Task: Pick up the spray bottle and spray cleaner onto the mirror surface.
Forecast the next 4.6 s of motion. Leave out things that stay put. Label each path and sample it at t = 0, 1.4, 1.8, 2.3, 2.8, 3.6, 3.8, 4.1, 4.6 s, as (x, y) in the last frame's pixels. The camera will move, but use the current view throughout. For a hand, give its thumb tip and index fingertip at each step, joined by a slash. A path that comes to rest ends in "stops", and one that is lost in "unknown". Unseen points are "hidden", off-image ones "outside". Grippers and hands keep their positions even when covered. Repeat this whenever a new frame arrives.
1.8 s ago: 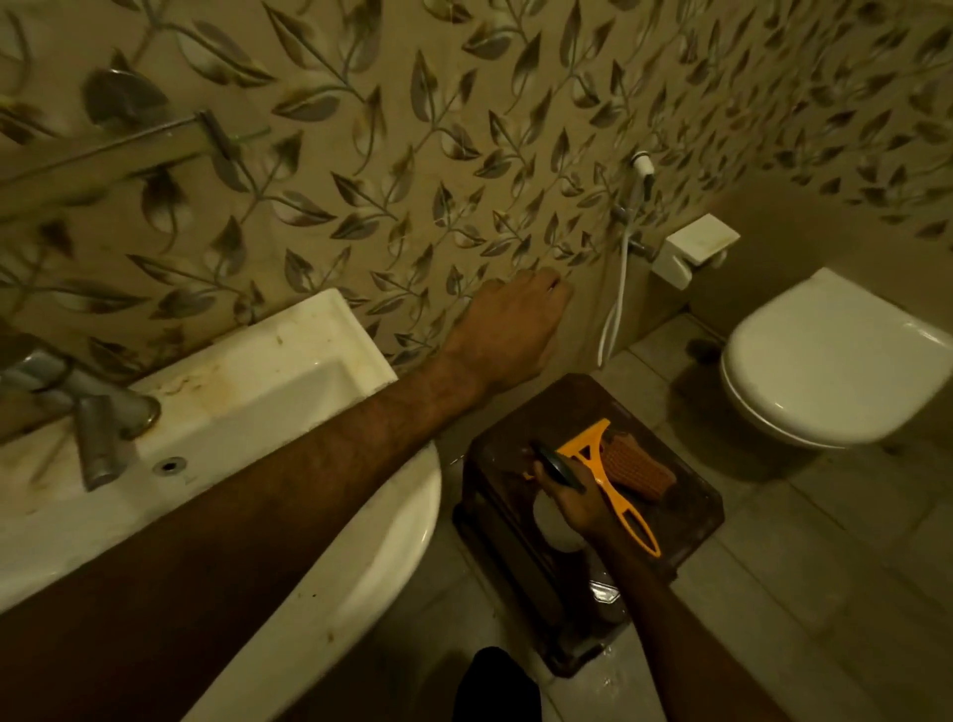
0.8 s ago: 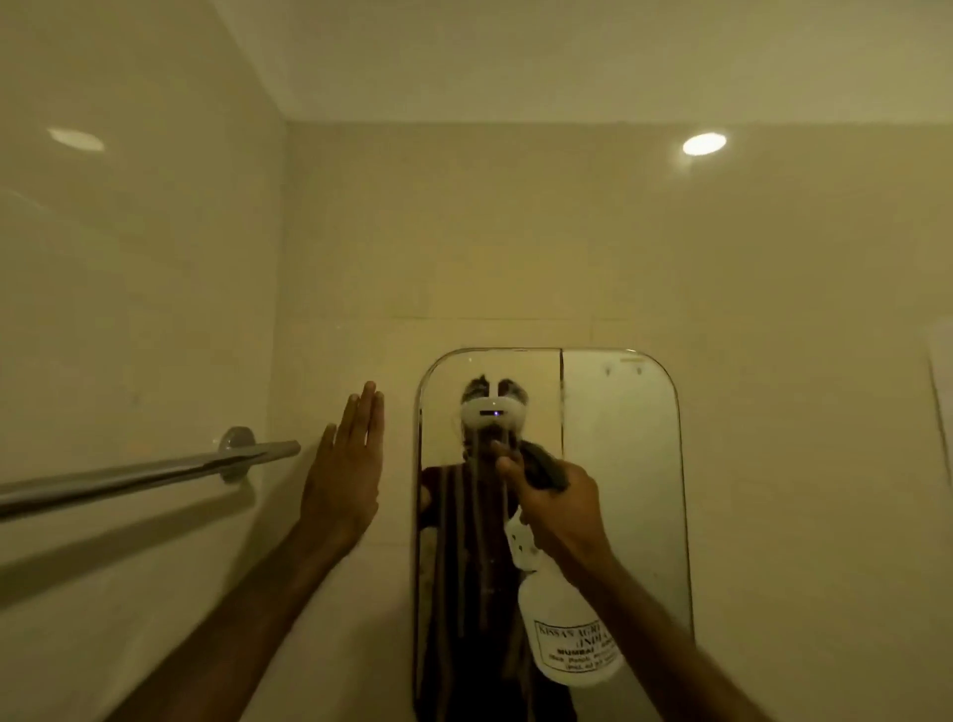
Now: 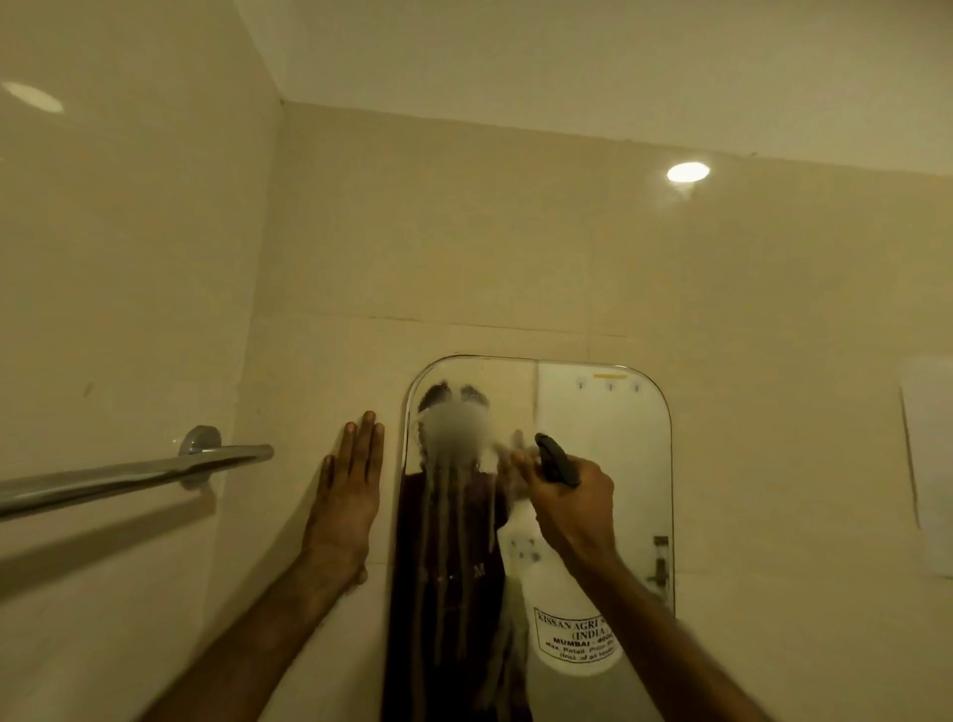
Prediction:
white spray bottle with black trigger: (573, 595) (663, 669) (609, 683) outside outside outside outside outside outside
left hand: (366, 568)/(368, 426) (358, 554)/(370, 434) (355, 550)/(370, 434) (363, 575)/(364, 451) (361, 563)/(367, 459) (353, 593)/(366, 477) (352, 601)/(363, 475) (360, 613)/(366, 485) (360, 655)/(363, 529)
right hand: (516, 452)/(521, 483) (584, 521)/(588, 531) (518, 533)/(527, 538) (439, 577)/(447, 589) (453, 565)/(455, 564) (589, 592)/(594, 616) (621, 603)/(629, 625) (645, 635)/(654, 657) (511, 649)/(520, 664)

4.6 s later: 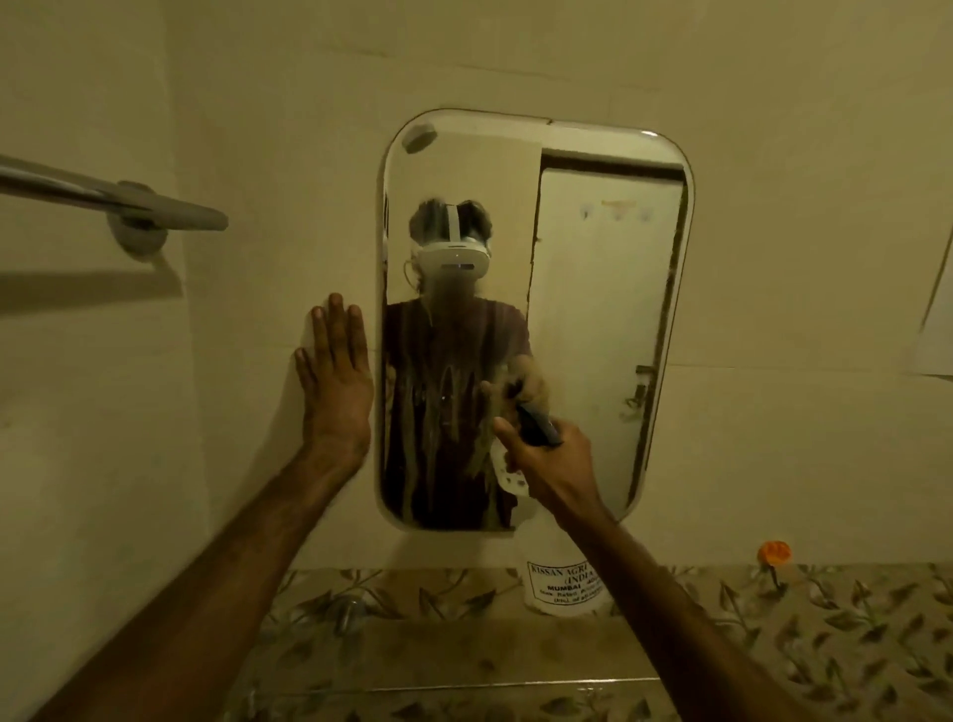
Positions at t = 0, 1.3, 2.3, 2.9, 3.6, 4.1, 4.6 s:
white spray bottle with black trigger: (557, 548) (542, 614) (553, 631) (668, 601) (618, 472) (588, 515) (618, 588)
left hand: (355, 428)/(345, 313) (357, 388)/(346, 317) (372, 389)/(347, 324) (379, 432)/(344, 315) (389, 337)/(355, 223) (386, 335)/(356, 240) (387, 365)/(354, 275)
right hand: (498, 419)/(506, 432) (484, 480)/(495, 499) (506, 496)/(515, 515) (607, 458)/(614, 471) (563, 314)/(572, 348) (524, 351)/(531, 371) (546, 407)/(551, 434)

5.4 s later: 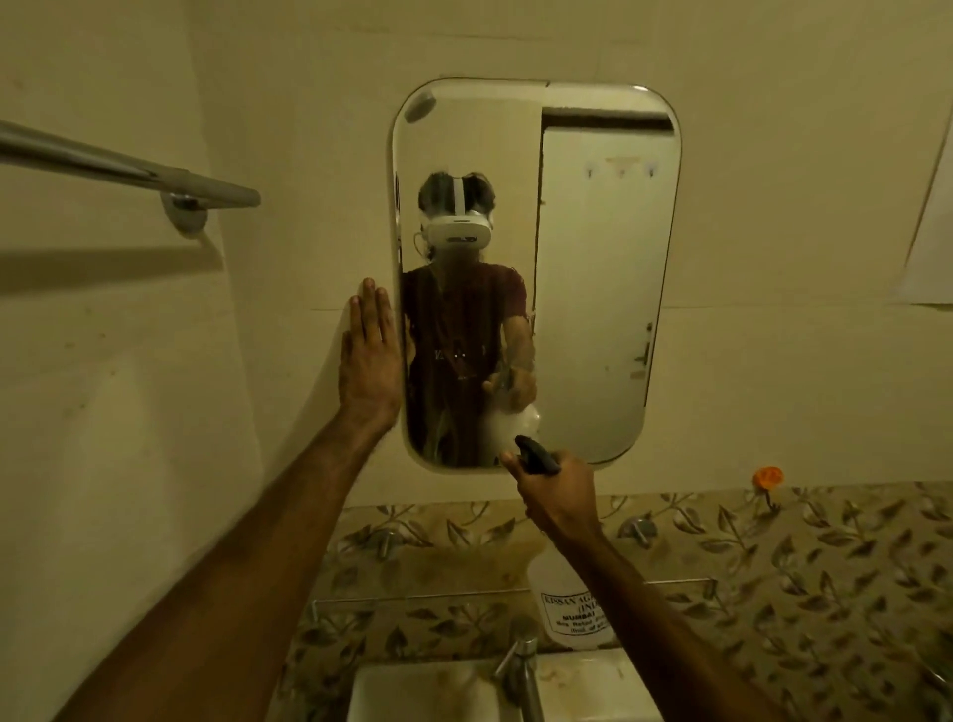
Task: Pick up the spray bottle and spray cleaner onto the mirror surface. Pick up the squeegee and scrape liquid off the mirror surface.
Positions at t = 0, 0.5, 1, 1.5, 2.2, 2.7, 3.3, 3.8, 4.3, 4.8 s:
white spray bottle with black trigger: (570, 584) (535, 528) (577, 467) (632, 412) (792, 627) outside outside outside hidden hidden
orange squeegee: hidden hidden hidden hidden outside outside outside outside (742, 431) (626, 124)
left hand: (395, 378)/(372, 290) (386, 389)/(378, 304) (382, 361)/(375, 283) (380, 334)/(377, 260) (756, 499)/(778, 487) outside outside outside (742, 393)/(792, 322) (375, 185)/(371, 78)
right hand: (502, 452)/(517, 478) (478, 406)/(491, 426) (535, 333)/(542, 357) (595, 274)/(604, 293) (744, 511)/(738, 503) outside outside outside (800, 470)/(802, 445) (642, 123)/(655, 71)

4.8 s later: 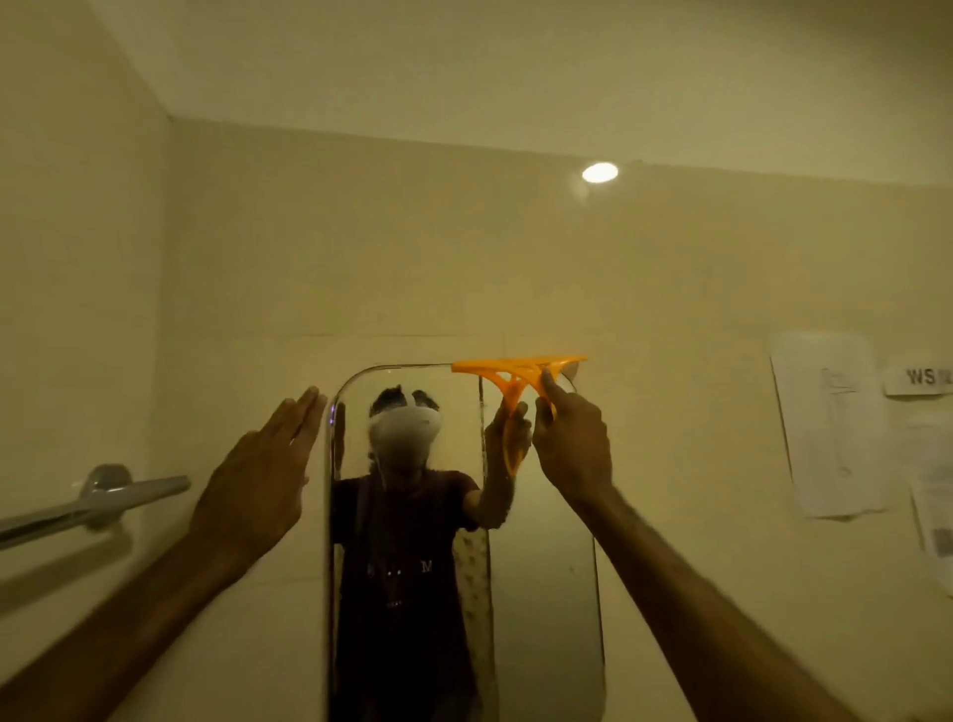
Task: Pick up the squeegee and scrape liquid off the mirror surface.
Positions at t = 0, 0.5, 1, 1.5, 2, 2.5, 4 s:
orange squeegee: (536, 375) (563, 426) (570, 537) (530, 368) (521, 470) (512, 515) (440, 581)
left hand: (307, 468)/(310, 387) (319, 588)/(310, 467) (302, 640)/(310, 495) (315, 613)/(307, 492) (311, 615)/(313, 493) (305, 621)/(312, 493) (305, 634)/(292, 494)
right hand: (541, 401)/(544, 364) (559, 468)/(565, 426) (556, 617)/(564, 558) (510, 404)/(516, 370) (502, 539)/(506, 485) (489, 596)/(495, 538) (413, 702)/(405, 622)

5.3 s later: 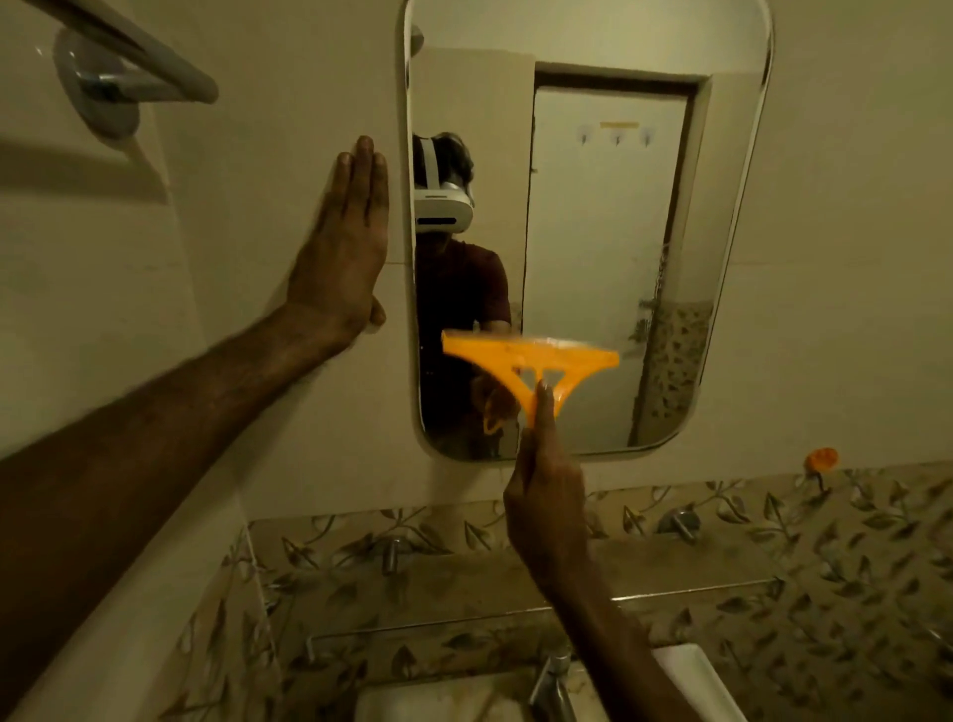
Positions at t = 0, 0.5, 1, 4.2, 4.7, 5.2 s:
orange squeegee: hidden (566, 354) (573, 374) (513, 106) outside (640, 141)

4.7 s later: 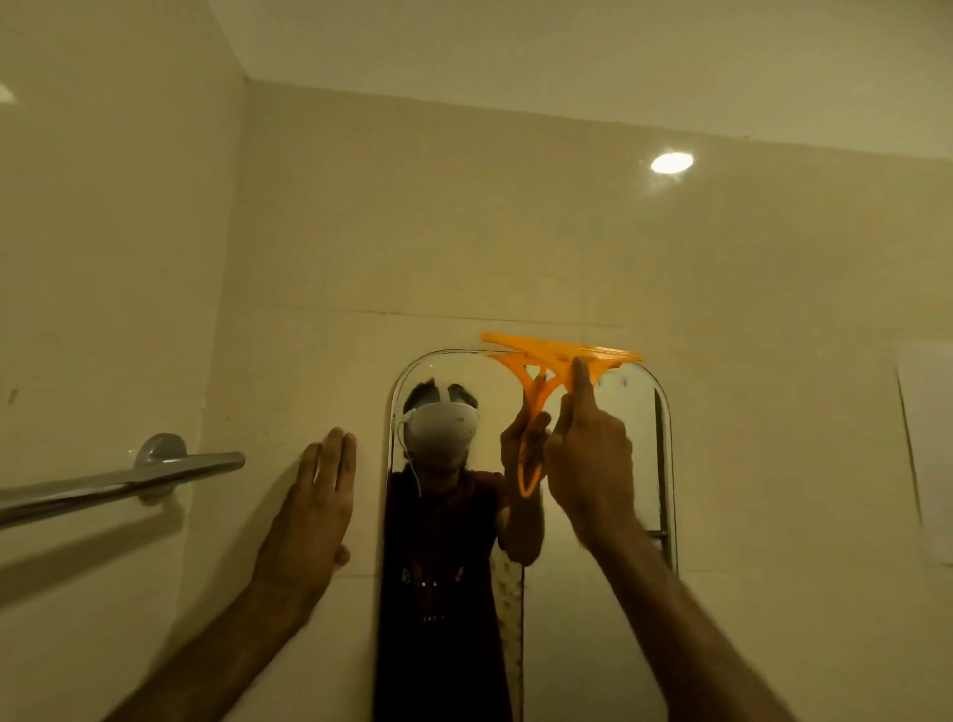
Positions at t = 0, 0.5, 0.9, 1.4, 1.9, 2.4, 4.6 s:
orange squeegee: (570, 362) (563, 497) (476, 418) (474, 414) outside (717, 613) outside
left hand: (353, 541)/(340, 428) (363, 553)/(346, 442) (361, 557)/(340, 444) (356, 562)/(337, 444) (367, 671)/(335, 545) (358, 656)/(344, 561) (359, 670)/(349, 590)
right hand: (553, 410)/(583, 355) (552, 552)/(570, 494) (457, 480)/(489, 417) (464, 470)/(480, 420) outside (732, 686)/(741, 618) outside

